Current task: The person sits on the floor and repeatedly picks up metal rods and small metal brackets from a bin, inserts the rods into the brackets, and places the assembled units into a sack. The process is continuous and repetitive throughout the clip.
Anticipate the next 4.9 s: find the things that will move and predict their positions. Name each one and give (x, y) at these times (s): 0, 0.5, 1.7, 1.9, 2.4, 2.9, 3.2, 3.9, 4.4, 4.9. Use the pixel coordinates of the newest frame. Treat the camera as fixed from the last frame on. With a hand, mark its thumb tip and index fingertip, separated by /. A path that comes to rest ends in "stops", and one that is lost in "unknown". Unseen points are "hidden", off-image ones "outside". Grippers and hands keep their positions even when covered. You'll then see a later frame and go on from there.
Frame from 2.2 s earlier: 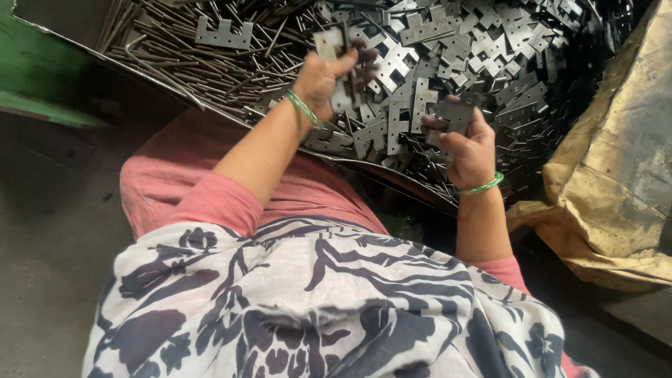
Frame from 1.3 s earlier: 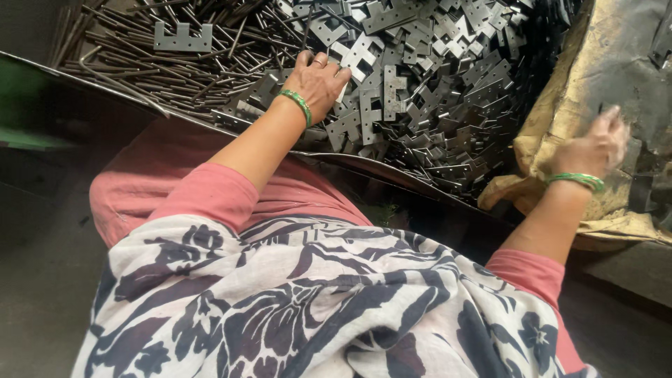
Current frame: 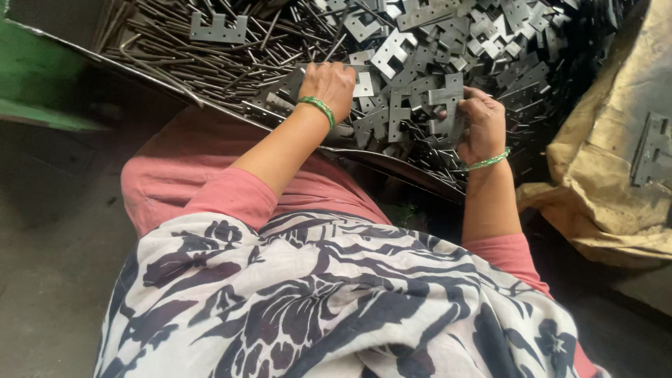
notched metal bracket: (357, 82) (367, 98) (645, 156) stops
notched metal bracket: (448, 105) (414, 85) (648, 146) stops
notched metal bracket: hidden hidden (366, 74) (361, 85) (365, 88) (354, 83) (310, 60) (630, 85) outside hidden
notched metal bracket: hidden hidden hidden (441, 107) (474, 102) (443, 119) (468, 99) (636, 81) outside hidden
notched metal bracket: hidden hidden hidden hidden hidden hidden hidden hidden (379, 106) (272, 28)
left hand: (339, 93)/(342, 80) (361, 74)/(381, 71) (349, 72)/(344, 57) (353, 63)/(363, 53) (348, 86)/(366, 64) (347, 93)/(356, 92) (341, 66)/(347, 59) (297, 105)/(276, 90) (367, 107)/(371, 102) (284, 0)/(289, 7)
right hand: (464, 100)/(451, 85) (400, 112)/(414, 68) (434, 122)/(450, 108) (434, 121)/(446, 107) (471, 102)/(467, 98) (467, 112)/(473, 100) (473, 91)/(482, 72) (593, 114)/(621, 84) (495, 92)/(508, 67) (448, 71)/(454, 53)

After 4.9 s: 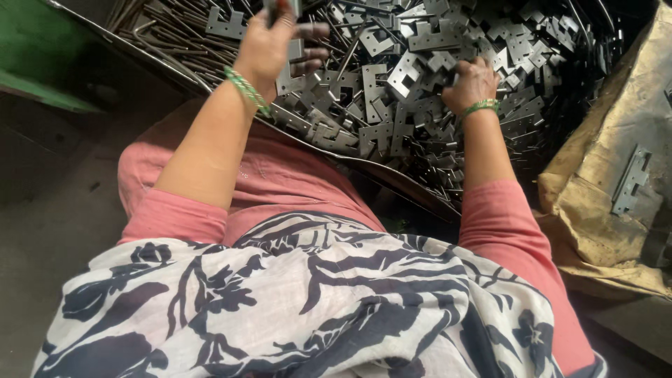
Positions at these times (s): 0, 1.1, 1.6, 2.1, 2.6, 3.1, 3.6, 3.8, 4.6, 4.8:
notched metal bracket: (287, 42) (261, 90) (403, 115) (653, 165) (639, 194) stops
notched metal bracket: (464, 69) (438, 99) (408, 105) (659, 163) (643, 196) stops
metal rod: hidden (300, 81) (392, 107) hidden hidden hidden hidden hidden hidden hidden
notched metal bracket: hidden hidden hidden (307, 85) (288, 50) (326, 64) (324, 60) (329, 64) (354, 109) (391, 108)
notched metal bracket: hidden hidden hidden hidden hidden (451, 125) (441, 131) (418, 141) (367, 138) (396, 103)
left hand: (296, 13)/(300, 19) (295, 60)/(307, 46) (374, 128)/(368, 94) (307, 95)/(299, 80) (257, 6)/(276, 14) (314, 64)/(322, 60) (313, 54)/(325, 59) (318, 57)/(319, 62) (369, 89)/(379, 102) (400, 128)/(385, 98)
right hand: (447, 90)/(454, 74) (451, 108)/(449, 92) (427, 129)/(426, 104) (628, 182)/(658, 167) (418, 151)/(415, 133) (455, 135)/(450, 106) (444, 139)/(452, 115) (433, 146)/(436, 134) (371, 149)/(371, 127) (411, 135)/(409, 114)

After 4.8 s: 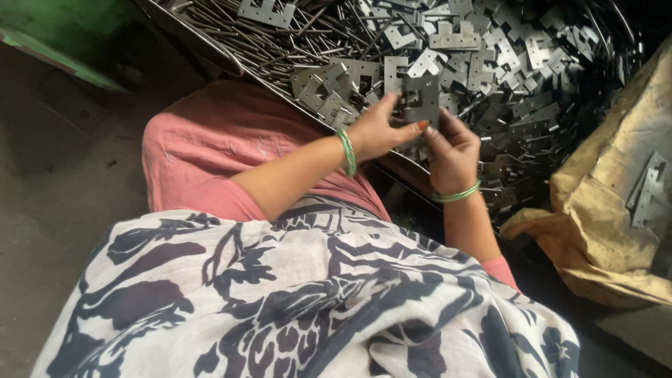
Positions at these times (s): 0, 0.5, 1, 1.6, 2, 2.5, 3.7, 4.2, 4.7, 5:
notched metal bracket: (418, 102) (642, 181) (667, 214) (667, 214) hidden hidden hidden hidden hidden hidden
notched metal bracket: (423, 98) (647, 181) (670, 218) (670, 218) hidden hidden hidden hidden hidden hidden
notched metal bracket: hidden hidden hidden (366, 89) (336, 9) (322, 25) (397, 88) outside hidden hidden
notched metal bracket: hidden hidden hidden (481, 82) (496, 72) (509, 120) (407, 85) outside hidden hidden
notched metal bracket: hidden hidden hidden hidden hidden hidden hidden hidden (387, 70) (369, 55)
left hand: (420, 125)/(407, 95) (311, 82)/(283, 62) (316, 70)/(312, 58) (352, 82)/(364, 72) (311, 31)/(302, 19) (325, 36)/(308, 34) (399, 97)/(401, 92) (346, 90)/(339, 71) (384, 83)/(379, 82) (354, 73)/(355, 65)
right hand: (430, 133)/(430, 112) (635, 206)/(665, 188) (425, 133)/(435, 108) (461, 110)/(487, 79) (477, 98)/(511, 76) (503, 125)/(504, 113) (412, 118)/(415, 84) (636, 195)/outside (494, 103)/(482, 69) (483, 102)/(473, 81)

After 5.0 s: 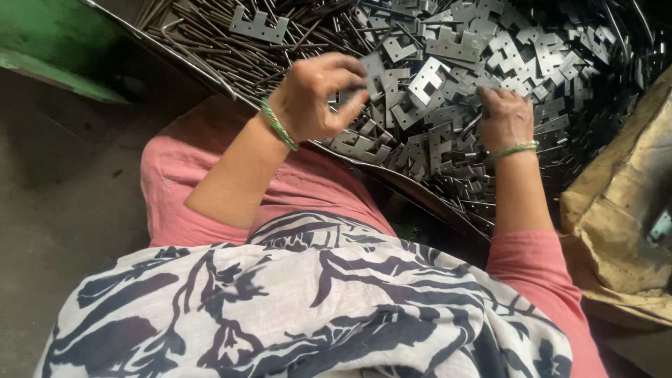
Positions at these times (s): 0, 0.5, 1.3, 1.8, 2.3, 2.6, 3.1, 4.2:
notched metal bracket: (368, 78) (235, 33) (318, 40) (344, 117) (432, 131) outside (666, 195) hidden
notched metal bracket: (485, 89) (476, 133) (478, 134) (422, 105) (436, 125) outside outside hidden
metal rod: hidden hidden hidden (357, 116) (421, 135) hidden hidden hidden
left hand: (355, 91)/(356, 83) (273, 68)/(270, 17) (311, 53)/(311, 47) (344, 85)/(371, 87) (369, 89)/(357, 72) (345, 92)/(348, 71) (364, 112)/(363, 109) (356, 85)/(360, 81)
right hand: (490, 108)/(479, 88) (506, 120)/(477, 104) (477, 132)/(490, 110) (417, 119)/(434, 80) (443, 149)/(443, 122) (644, 175)/outside (461, 115)/(476, 81) (488, 135)/(496, 125)

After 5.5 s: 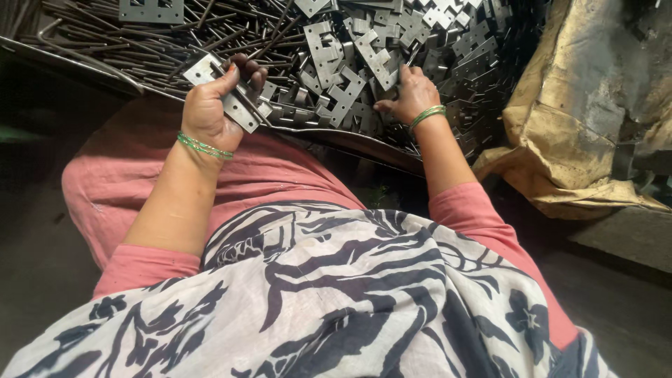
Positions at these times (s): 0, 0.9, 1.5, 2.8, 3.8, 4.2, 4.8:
notched metal bracket: (226, 92) (243, 95) (316, 117) (587, 101) (587, 101) hidden hidden
notched metal bracket: hidden (458, 90) (367, 78) (598, 117) (598, 117) hidden hidden
metal rod: (239, 94) (258, 97) (328, 118) hidden hidden hidden hidden
notched metal bracket: hidden hidden hidden (251, 36) (195, 10) (317, 110) (324, 121)
notched metal bracket: hidden hidden hidden (434, 89) (392, 80) (331, 95) (327, 121)
left hand: (235, 65)/(241, 59) (252, 67)/(259, 61) (298, 74)/(331, 75) (260, 44)/(252, 29) (231, 2)/(243, 16) (305, 56)/(337, 73) (321, 75)/(355, 87)
right hand: (381, 107)/(407, 67) (443, 89)/(469, 82) (374, 107)/(384, 83) (429, 99)/(431, 92) (402, 98)/(408, 72) (362, 108)/(362, 72) (346, 136)/(333, 94)

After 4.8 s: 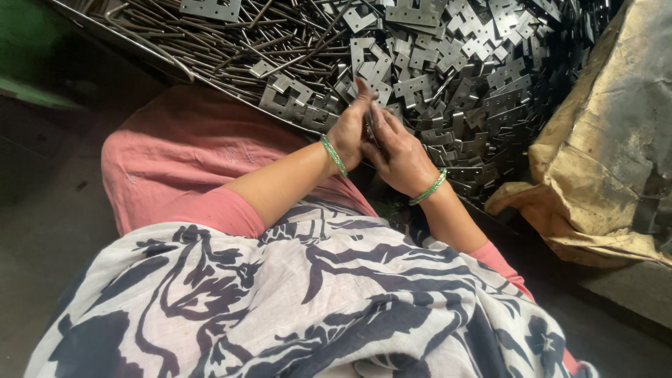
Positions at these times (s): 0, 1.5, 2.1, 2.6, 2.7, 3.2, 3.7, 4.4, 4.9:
notched metal bracket: (369, 124) (613, 155) hidden hidden hidden hidden hidden hidden hidden
notched metal bracket: (372, 124) (617, 159) hidden hidden hidden hidden hidden hidden hidden
notched metal bracket: hidden outside outside (336, 64) (371, 57) (632, 126) (612, 142) stops
notched metal bracket: hidden (403, 82) (444, 70) (350, 86) (379, 58) (636, 128) (616, 144) stops
notched metal bracket: hidden hidden hidden hidden hidden hidden (295, 20) (293, 13) (340, 81)
notched metal bracket: hidden hidden hidden hidden hidden hidden (432, 122) (515, 91) (352, 99)
left hand: (365, 83)/(393, 99) (304, 14)/(304, 6) outside (346, 55)/(360, 67) (363, 65)/(367, 69) (278, 58)/(257, 51) (291, 6)/outside (305, 21)/(308, 22) (333, 47)/(361, 71)
right hand: (381, 143)/(376, 101) (418, 97)/(418, 86) (462, 74)/(465, 62) (359, 116)/(359, 70) (382, 108)/(385, 67) (604, 141)/(636, 111) (443, 127)/(436, 111) (540, 93)/(529, 69) (352, 115)/(350, 72)

